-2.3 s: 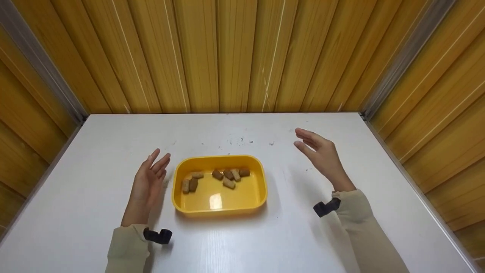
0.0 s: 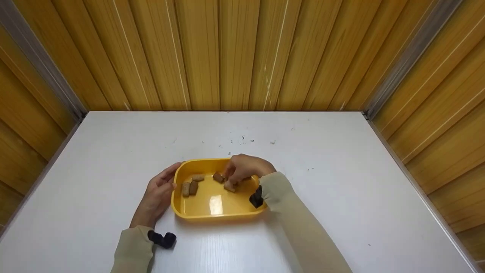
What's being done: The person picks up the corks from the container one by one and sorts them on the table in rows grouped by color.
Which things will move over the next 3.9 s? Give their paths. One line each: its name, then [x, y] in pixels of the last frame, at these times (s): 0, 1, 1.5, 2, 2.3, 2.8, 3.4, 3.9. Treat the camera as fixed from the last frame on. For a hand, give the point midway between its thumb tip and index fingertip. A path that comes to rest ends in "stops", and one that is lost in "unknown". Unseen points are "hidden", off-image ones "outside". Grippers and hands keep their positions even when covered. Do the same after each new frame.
light tan cork: [230, 187] [226, 193] [225, 192] [226, 189] [227, 186] [229, 181] [237, 173] [248, 163]
right hand: [230, 185] [227, 196] [228, 195] [229, 191] [229, 189] [232, 184] [240, 175] [250, 165]

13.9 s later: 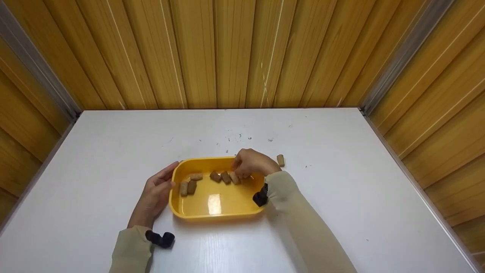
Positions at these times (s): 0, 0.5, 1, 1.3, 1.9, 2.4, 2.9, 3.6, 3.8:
light tan cork: [235, 177] [233, 180] [230, 182] [230, 183] [228, 184] [230, 183] [231, 178] [237, 169] [241, 166]
right hand: [239, 175] [236, 178] [234, 182] [233, 184] [233, 184] [235, 184] [235, 179] [241, 171] [245, 167]

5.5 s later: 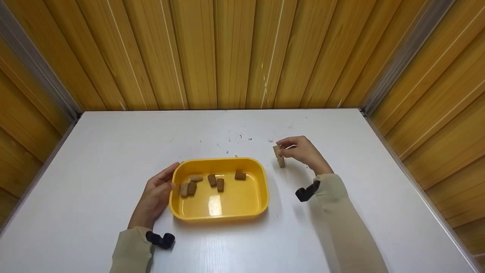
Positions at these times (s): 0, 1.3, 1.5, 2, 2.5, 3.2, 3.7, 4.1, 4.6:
light tan cork: [277, 152] [293, 159] stops
right hand: [282, 151] [299, 158] [299, 159] [299, 160] [298, 159] [298, 158] [299, 157] [300, 155] [297, 150]

